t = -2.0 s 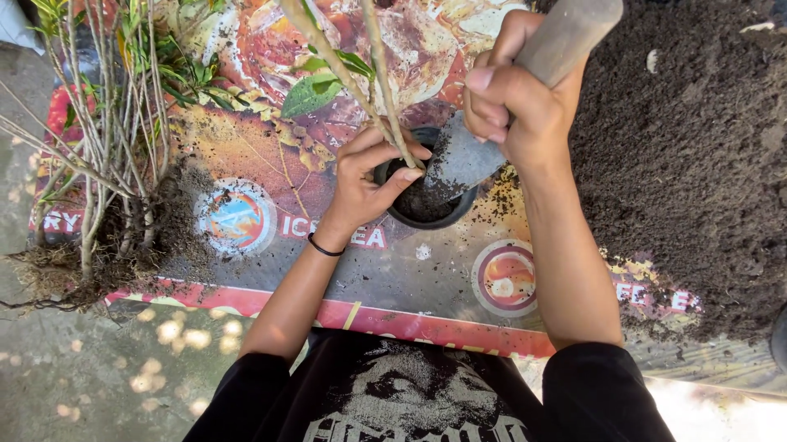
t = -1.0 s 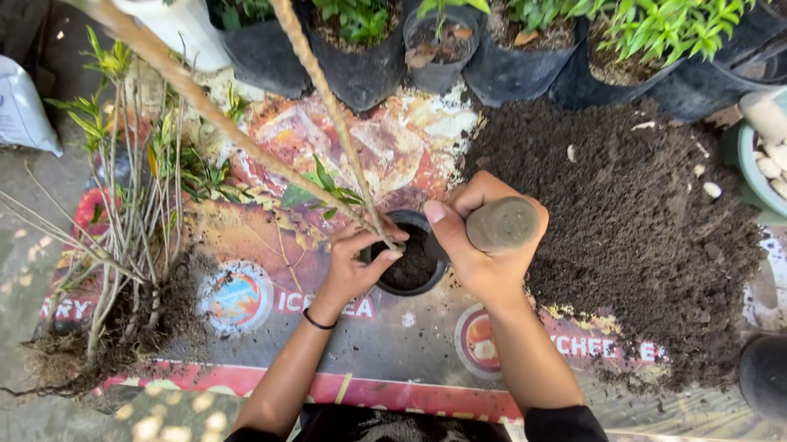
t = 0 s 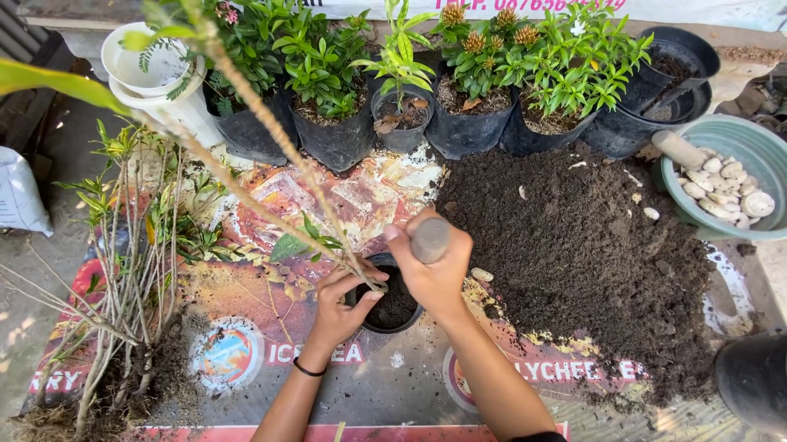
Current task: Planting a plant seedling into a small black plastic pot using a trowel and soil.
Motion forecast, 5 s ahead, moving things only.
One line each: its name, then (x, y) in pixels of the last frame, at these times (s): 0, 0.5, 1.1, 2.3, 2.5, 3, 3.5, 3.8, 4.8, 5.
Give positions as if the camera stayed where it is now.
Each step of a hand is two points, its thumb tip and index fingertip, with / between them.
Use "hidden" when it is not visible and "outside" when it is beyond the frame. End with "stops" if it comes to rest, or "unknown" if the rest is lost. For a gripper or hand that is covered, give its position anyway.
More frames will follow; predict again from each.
metal trowel with grey handle: (425, 246) (433, 268) (448, 278) (441, 260) (423, 266) (440, 254) (445, 263) (435, 292) (432, 285) (472, 287)
forked seedling with green leaves: (264, 172) (268, 172) (259, 177) (255, 178) (256, 183) (313, 200) (329, 208) (337, 211) (342, 212) (357, 212)
right hand: (389, 230)/(405, 247) (387, 257)/(412, 272) (399, 261)/(420, 276) (395, 245)/(410, 261) (392, 251)/(408, 264) (398, 244)/(420, 257) (429, 259)/(449, 241) (413, 288)/(437, 282) (409, 267)/(426, 275) (464, 258)/(480, 265)

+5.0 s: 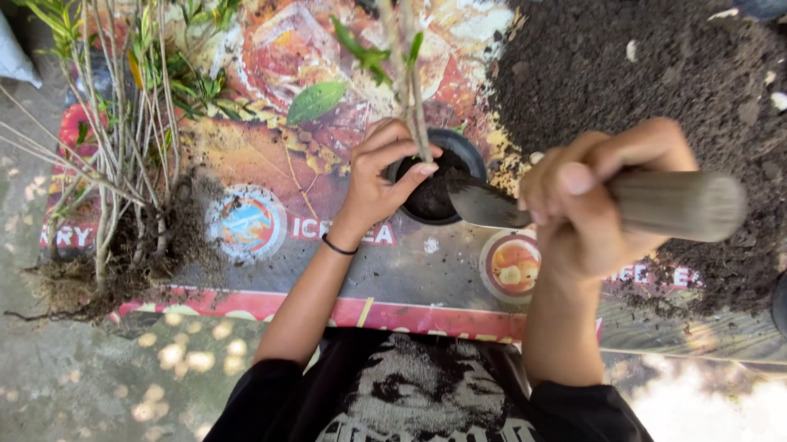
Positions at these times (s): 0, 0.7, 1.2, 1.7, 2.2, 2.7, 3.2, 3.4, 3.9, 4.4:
metal trowel with grey handle: (572, 204) (556, 212) (509, 112) (532, 111) (538, 129) (532, 126) (546, 187) (537, 192) (536, 219) (584, 126)
forked seedling with green leaves: (403, 68) (415, 76) (380, 81) (333, 88) (378, 85) (393, 87) (391, 88) (385, 88) (400, 92) (390, 90)
left hand: (436, 165)/(432, 151) (443, 175)/(438, 153) (438, 184)/(435, 158) (441, 190)/(436, 162) (440, 185)/(435, 158) stops
right hand: (571, 160)/(593, 173) (539, 178)/(552, 189) (539, 35)/(517, 73) (537, 33)/(541, 64) (549, 74)/(564, 84) (511, 115)/(549, 130) (580, 158)/(595, 174) (527, 166)/(541, 186) (586, 189)/(581, 203) (659, 60)/(647, 77)

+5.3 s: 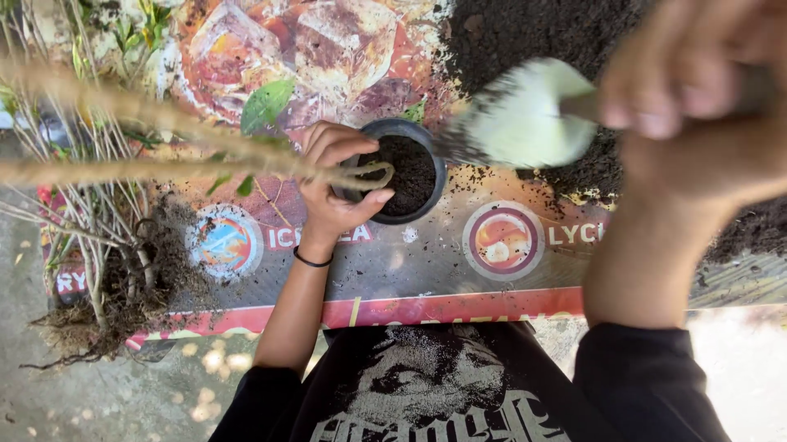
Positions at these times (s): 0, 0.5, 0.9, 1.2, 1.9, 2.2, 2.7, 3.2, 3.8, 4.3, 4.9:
metal trowel with grey handle: (590, 107) (632, 258) (711, 208) (738, 240) (732, 263) (719, 222) (748, 243) (601, 117) (515, 92) (480, 126) (474, 134)
forked seedling with green leaves: (209, 141) (253, 192) (285, 197) (281, 208) (283, 208) (282, 202) (263, 197) (207, 140) (246, 109) (226, 121) (233, 139)
left hand: (397, 188)/(373, 147) (388, 224)/(375, 109) (419, 247)/(364, 121) (421, 244)/(368, 128) (424, 242)/(367, 129) (407, 250)/(331, 152) (355, 246)/(284, 150) (427, 239)/(344, 144) (424, 228)/(340, 145) (423, 233)/(340, 143) (389, 187)/(372, 168)
right hand: outside/(696, 90) outside/(723, 256) outside outside outside outside outside outside/(729, 53) (472, 46)/(505, 79) (423, 109)/(471, 125) (431, 111)/(467, 131)

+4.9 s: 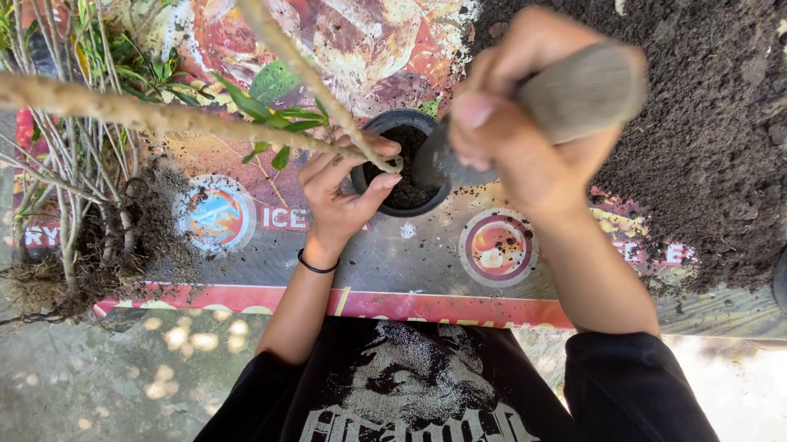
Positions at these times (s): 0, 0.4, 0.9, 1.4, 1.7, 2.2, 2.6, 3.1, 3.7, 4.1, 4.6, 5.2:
metal trowel with grey handle: (516, 123) (535, 117) (487, 116) (508, 141) (529, 149) (502, 121) (505, 119) (492, 171) (510, 171) (487, 184) (490, 217) (523, 209)
forked seedling with green leaves: (252, 104) (242, 124) (247, 110) (243, 129) (241, 132) (253, 118) (252, 126) (241, 146) (247, 141) (249, 149) (248, 155) (245, 171)
right hand: (478, 94)/(507, 120) (492, 80)/(524, 108) (438, 85)/(474, 117) (433, 119)/(477, 146) (472, 125)/(502, 151) (486, 87)/(507, 104) (487, 58)/(513, 72) (482, 132)/(505, 152) (489, 153)/(498, 154) (481, 168)/(518, 140) (493, 195)/(529, 195) (574, 199)/(594, 195)

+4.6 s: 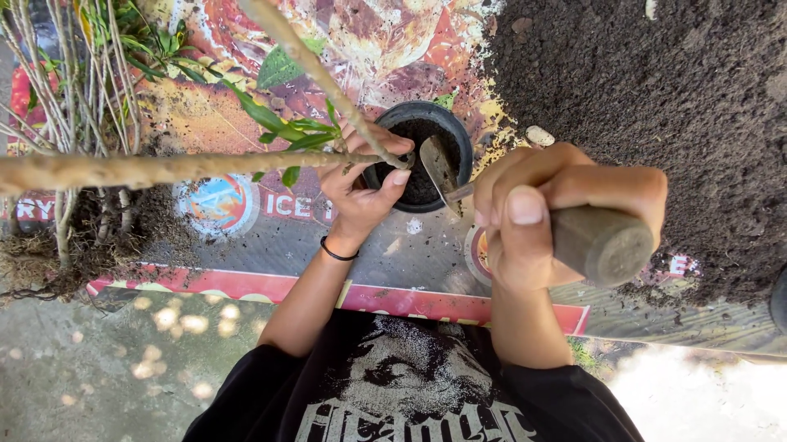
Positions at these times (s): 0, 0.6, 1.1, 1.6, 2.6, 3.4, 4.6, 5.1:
metal trowel with grey handle: (523, 211) (557, 204) (520, 182) (509, 163) (568, 224) (523, 166) (546, 180) (591, 177)
forked seedling with green leaves: (264, 135) (260, 153) (263, 156) (272, 102) (376, 63) (359, 73) (291, 77) (238, 80)
left hand: (412, 168)/(403, 146) (409, 169)/(400, 147) (409, 175)/(402, 151) (408, 164)/(398, 147) (418, 147)/(406, 135) (419, 154)/(407, 144) (420, 159)/(409, 147) (413, 180)/(392, 136)
right hand: (529, 188)/(566, 191) (614, 196)/(635, 194) (542, 149)/(570, 157) (514, 122)/(545, 133) (667, 239)/(645, 211) (533, 152)/(559, 157) (567, 187)/(588, 182) (637, 203)/(647, 195)

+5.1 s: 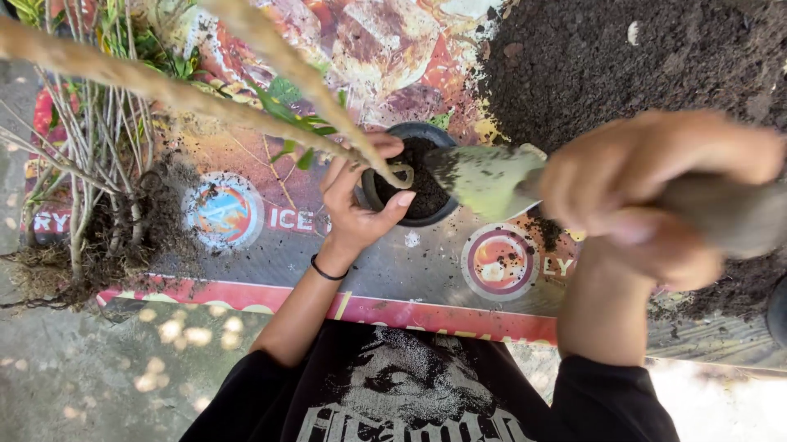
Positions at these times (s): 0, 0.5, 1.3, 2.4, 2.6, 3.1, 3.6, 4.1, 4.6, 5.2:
metal trowel with grey handle: (578, 192) (491, 246) (571, 248) (505, 225) (510, 214) (496, 103) (504, 98) (525, 102) (558, 140) (555, 132)
small black plastic pot: (412, 174) (417, 178) (411, 178) (399, 171) (398, 172) (400, 174) (402, 172) (401, 173) (401, 171) (400, 157)
forked seedling with green leaves: (252, 98) (230, 176) (222, 136) (267, 93) (245, 94) (225, 106) (217, 112) (217, 112) (254, 97) (308, 77)
left hand: (414, 193)/(395, 152) (426, 203)/(395, 148) (422, 198)/(400, 156) (389, 172)/(377, 144) (387, 170)/(379, 147) (392, 175)/(382, 150) (393, 174)/(382, 150) (393, 173)/(381, 148) (392, 173)/(377, 143) (411, 158)/(395, 99)
right hand: (620, 216)/(629, 208) (492, 258)/(506, 267) (665, 278)/(669, 282) (523, 217)/(537, 229) (533, 188)/(541, 208) outside/(579, 11) outside/(586, 28) outside/(612, 33) (712, 76)/(660, 96) (710, 84)/(680, 101)

